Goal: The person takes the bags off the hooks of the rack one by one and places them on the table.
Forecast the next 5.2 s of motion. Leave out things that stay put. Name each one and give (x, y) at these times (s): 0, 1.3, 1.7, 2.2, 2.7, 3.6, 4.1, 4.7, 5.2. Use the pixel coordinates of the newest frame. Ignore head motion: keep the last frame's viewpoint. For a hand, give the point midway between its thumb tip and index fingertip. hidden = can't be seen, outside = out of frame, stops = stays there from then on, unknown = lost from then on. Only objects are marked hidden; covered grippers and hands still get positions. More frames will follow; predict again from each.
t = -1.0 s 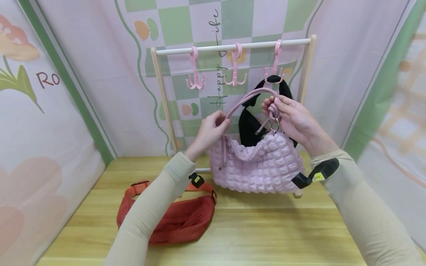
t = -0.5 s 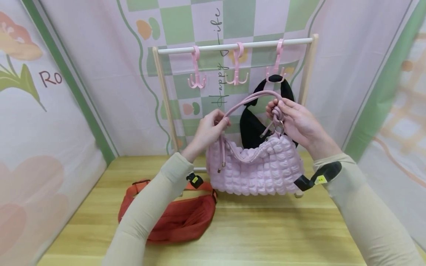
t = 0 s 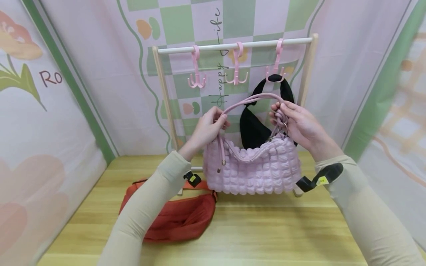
left hand: (235, 117) (234, 124) (233, 124) (232, 124) (229, 125) (227, 127) (229, 132) (227, 134) (226, 131)
right hand: (286, 104) (289, 117) (289, 122) (290, 126) (292, 128) (293, 132) (296, 131) stops

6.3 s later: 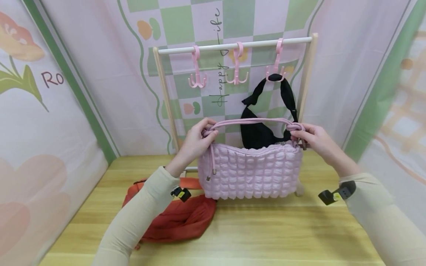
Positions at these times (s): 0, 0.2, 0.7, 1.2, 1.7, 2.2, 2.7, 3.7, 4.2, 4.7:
pink quilted handbag: (250, 173) (249, 173) (250, 174) (252, 175) (254, 178) (260, 188) (261, 198) (258, 205) (257, 207) (256, 208)
left hand: (227, 129) (227, 129) (226, 131) (226, 133) (227, 136) (230, 140) (229, 149) (228, 158) (229, 160) (229, 162)
right hand: (299, 131) (299, 132) (298, 132) (300, 132) (301, 135) (306, 138) (305, 148) (298, 159) (296, 162) (294, 163)

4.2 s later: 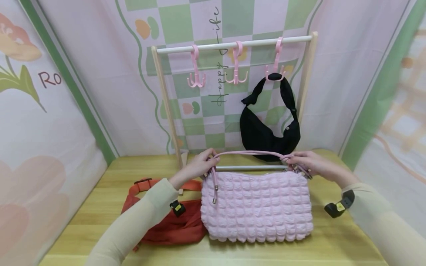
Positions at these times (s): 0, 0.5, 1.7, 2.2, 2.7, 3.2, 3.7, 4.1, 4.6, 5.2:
pink quilted handbag: (257, 207) (257, 209) (256, 210) (256, 211) (256, 212) (256, 213) (256, 215) stops
left hand: (229, 160) (228, 162) (228, 166) (227, 168) (228, 169) (228, 170) (227, 173) (227, 173) stops
right hand: (296, 162) (294, 162) (291, 166) (290, 169) (291, 170) (289, 172) (289, 176) (289, 178) stops

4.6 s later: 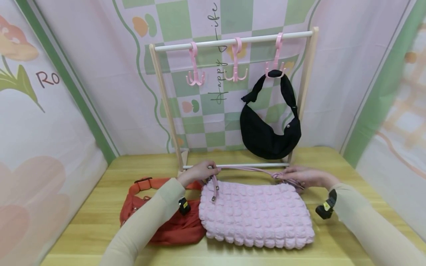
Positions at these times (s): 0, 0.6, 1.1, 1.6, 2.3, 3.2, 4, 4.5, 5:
left hand: (227, 172) (228, 175) (228, 176) (227, 177) (224, 176) (223, 166) (227, 141) (231, 131) (235, 122)
right hand: (289, 178) (292, 178) (293, 178) (292, 178) (296, 175) (299, 164) (300, 148) (303, 136) (307, 120)

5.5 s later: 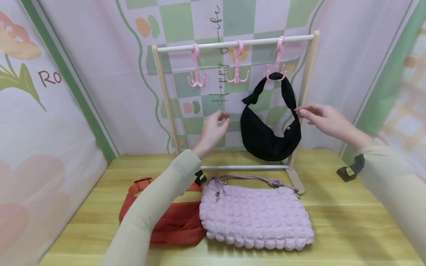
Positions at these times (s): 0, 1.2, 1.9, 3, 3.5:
left hand: (238, 117) (245, 105) (249, 102) (253, 102) (255, 103)
right hand: (307, 110) (310, 83) (310, 69) (306, 46) (304, 40)

